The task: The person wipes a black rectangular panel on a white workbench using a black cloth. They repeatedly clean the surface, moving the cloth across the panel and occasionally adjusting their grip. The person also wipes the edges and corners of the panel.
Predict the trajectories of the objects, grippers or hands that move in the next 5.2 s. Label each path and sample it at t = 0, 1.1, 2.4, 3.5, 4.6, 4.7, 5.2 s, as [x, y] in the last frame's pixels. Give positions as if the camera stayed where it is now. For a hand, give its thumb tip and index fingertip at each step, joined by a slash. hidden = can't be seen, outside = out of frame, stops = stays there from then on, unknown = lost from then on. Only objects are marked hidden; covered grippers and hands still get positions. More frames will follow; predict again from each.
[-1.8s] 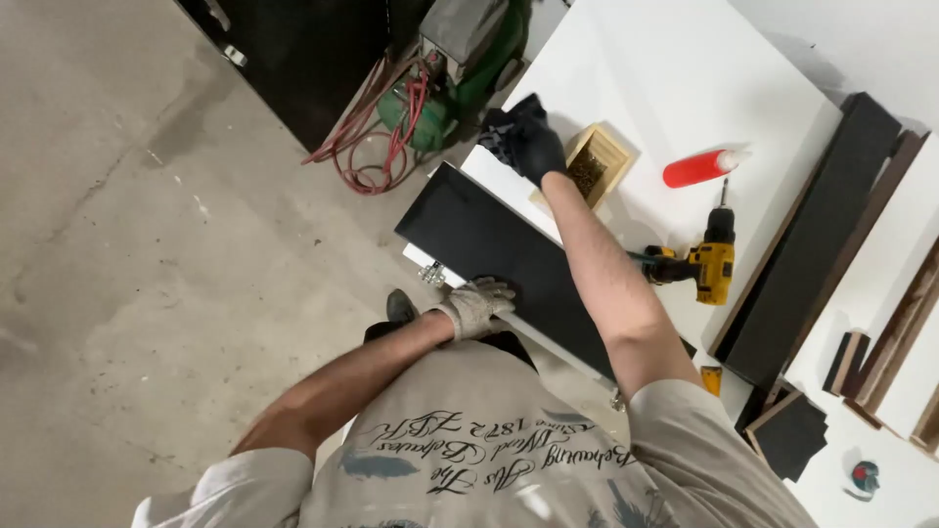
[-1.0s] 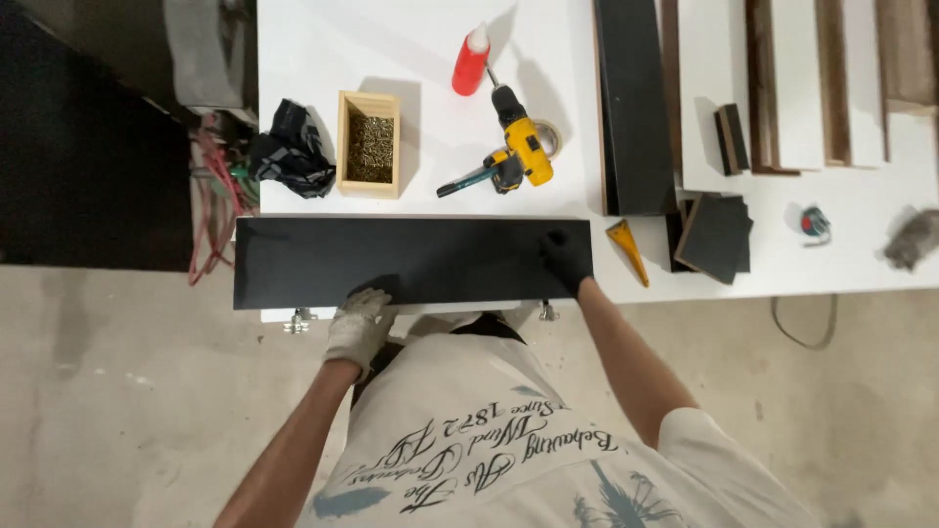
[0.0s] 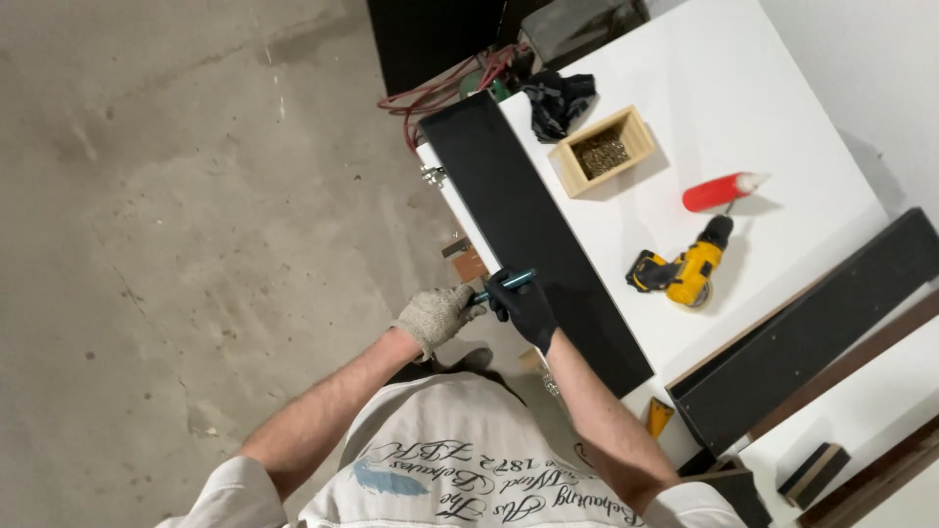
teal marker pen: [502, 287] [440, 107] [440, 111] [451, 129] [460, 148] [461, 150] [467, 161]
left hand: [478, 311]/[469, 301] [514, 262]/[502, 252] stops
right hand: [486, 285]/[489, 294] [431, 124]/[432, 120] [433, 126]/[436, 124] [441, 144]/[447, 138] [451, 164]/[455, 156] [450, 162]/[458, 161] [458, 178]/[464, 172]

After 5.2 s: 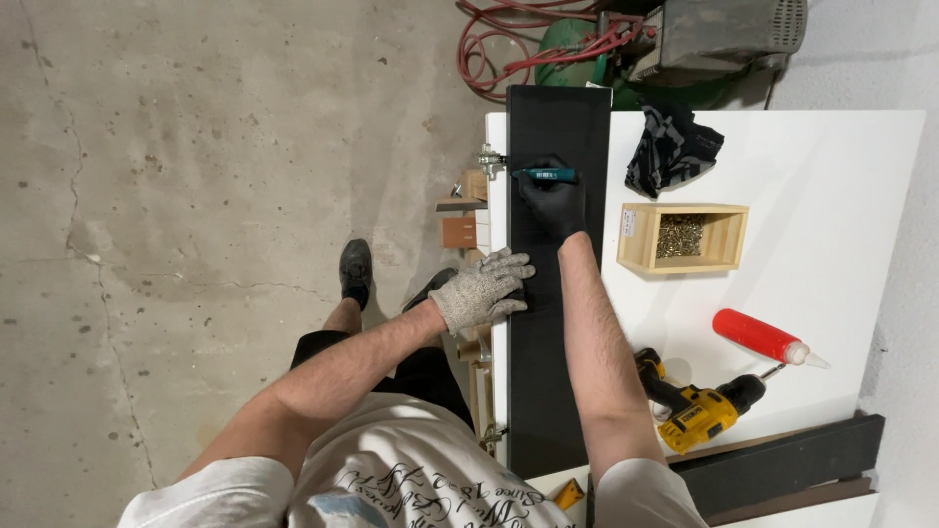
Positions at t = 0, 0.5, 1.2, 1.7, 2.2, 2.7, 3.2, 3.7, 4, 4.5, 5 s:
black cloth with grey pattern: [671, 150] [671, 150] [671, 150] [671, 150] [671, 150] [671, 150] [671, 150] [671, 150] [671, 150] [671, 150] [655, 137]
teal marker pen: [546, 175] [544, 195] [543, 223] [547, 236] [551, 284] [556, 279] [578, 193] [588, 186] [594, 205] [585, 249] [522, 338]
left hand: [528, 311]/[521, 290] [527, 309]/[518, 288] [530, 307]/[521, 286] [528, 307]/[521, 284] [508, 290]/[508, 271] [522, 295]/[514, 274] [516, 229]/[506, 223] [579, 207]/[581, 184] [596, 221]/[582, 207] [580, 268]/[560, 256] [520, 352]/[503, 339]
right hand: [517, 174]/[527, 171] [518, 194]/[526, 189] [515, 221]/[523, 219] [521, 235]/[526, 230] [527, 275]/[532, 273] [524, 272]/[529, 282] [591, 176]/[607, 175] [598, 181]/[597, 179] [599, 205]/[602, 197] [612, 249]/[625, 200] [656, 163]/[679, 151]

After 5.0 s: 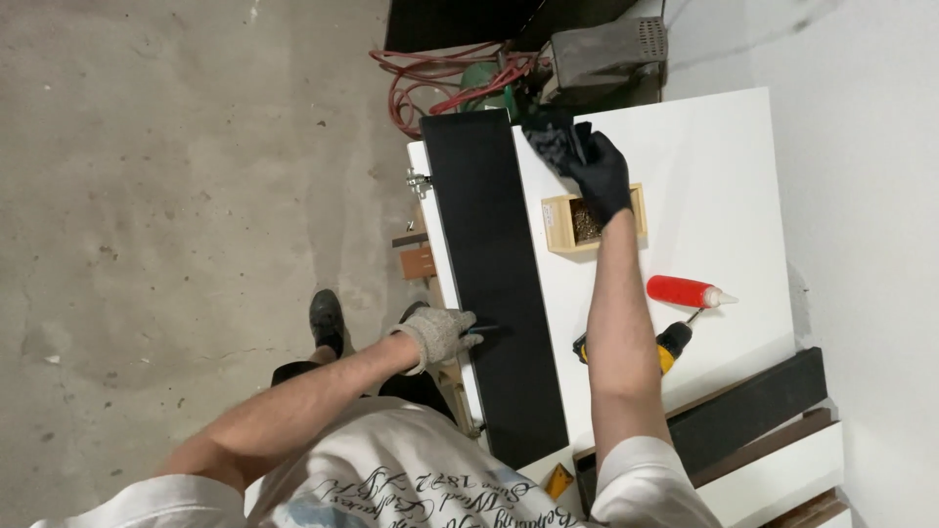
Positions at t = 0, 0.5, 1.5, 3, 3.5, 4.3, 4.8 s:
black cloth with grey pattern: [555, 141] [500, 244] [489, 215] [503, 278] [493, 215] [480, 168] [499, 238]
teal marker pen: [478, 330] [508, 355] [506, 342] stops
left hand: [478, 342]/[463, 335] [505, 363]/[503, 347] [513, 353]/[501, 340] stops
right hand: [556, 160]/[573, 147] [492, 210]/[498, 202] [440, 188]/[443, 183] [448, 260]/[452, 256] [443, 181]/[455, 178] [423, 129]/[426, 127] [444, 210]/[450, 206]

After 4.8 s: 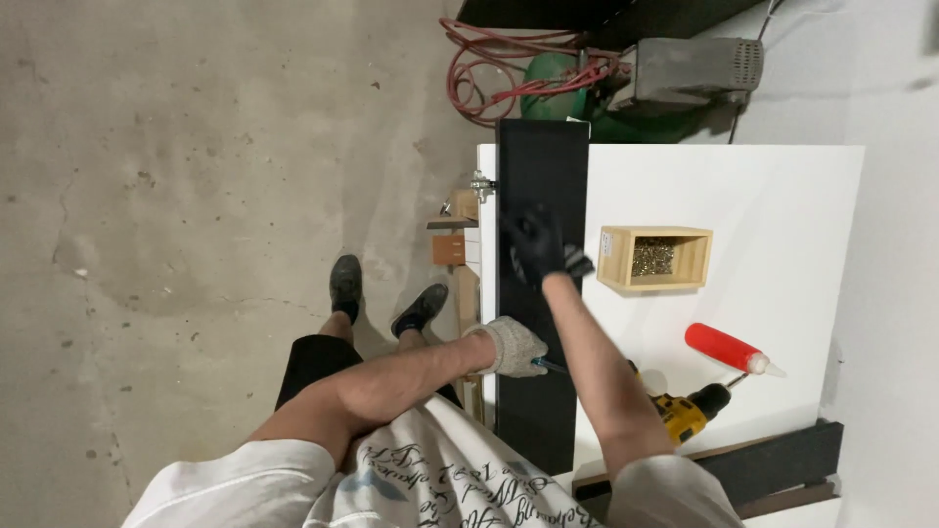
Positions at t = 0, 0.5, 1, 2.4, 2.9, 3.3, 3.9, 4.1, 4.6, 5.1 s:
black cloth with grey pattern: [549, 258] [553, 313] [549, 311] [537, 297] [540, 236] [543, 281] [534, 212] [536, 213] [530, 210] [529, 184]
right hand: [500, 219]/[506, 215] [504, 288]/[508, 283] [496, 280]/[502, 273] [498, 241]/[507, 245] [499, 171]/[509, 177] [500, 215]/[512, 212] [499, 144]/[508, 145] [501, 140]/[509, 149] [497, 143]/[510, 143] [496, 104]/[505, 116]

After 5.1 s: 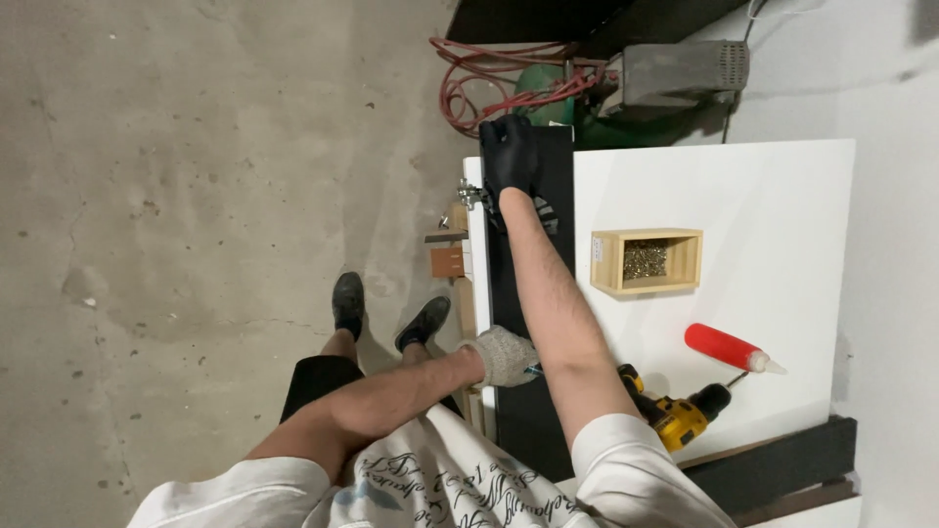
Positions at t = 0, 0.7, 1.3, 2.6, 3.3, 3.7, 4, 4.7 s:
black cloth with grey pattern: [522, 197] [536, 208] [538, 278] [562, 324] stops
teal marker pen: [533, 370] [532, 368] [504, 410] [489, 454] [594, 342] [523, 272] [514, 297] [517, 297]
left hand: [538, 381]/[519, 369] [532, 378]/[515, 367] [498, 412]/[503, 402] [497, 485]/[501, 457] [464, 507]/[467, 503] [499, 487]/[491, 467] stops
right hand: [484, 122]/[493, 133] [492, 139]/[502, 145] [484, 219]/[497, 218] [488, 464]/[492, 432] [523, 336]/[532, 338] [493, 276]/[517, 261] [486, 308]/[518, 283] [488, 305]/[520, 280]

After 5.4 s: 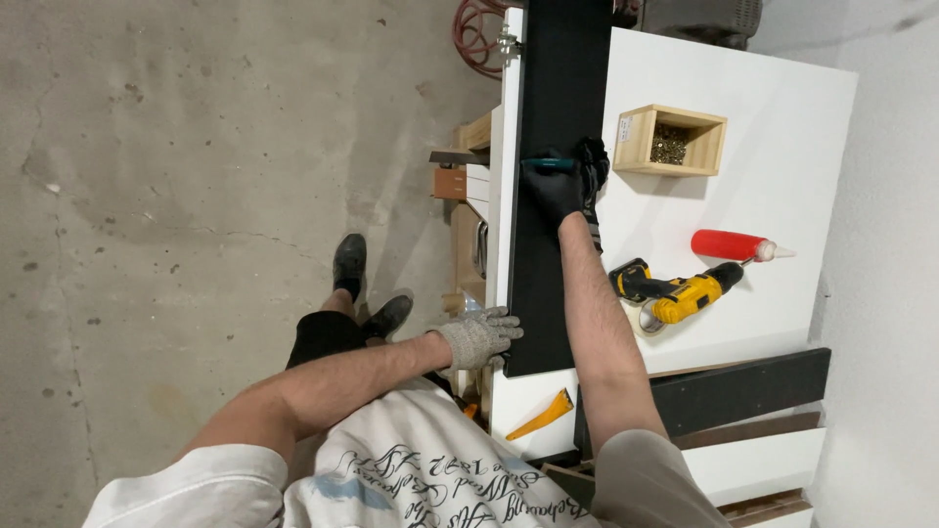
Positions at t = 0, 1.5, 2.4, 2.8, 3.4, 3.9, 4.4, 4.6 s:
teal marker pen: [549, 161] [545, 177] [544, 201] [544, 203] [542, 219] [541, 235] [538, 256] [537, 267]
right hand: [522, 165]/[552, 146] [522, 190]/[537, 178] [522, 212]/[538, 200] [512, 209]/[530, 197] [516, 223]/[534, 219] [518, 246]/[536, 236] [550, 243]/[545, 244] [544, 255]/[539, 253]

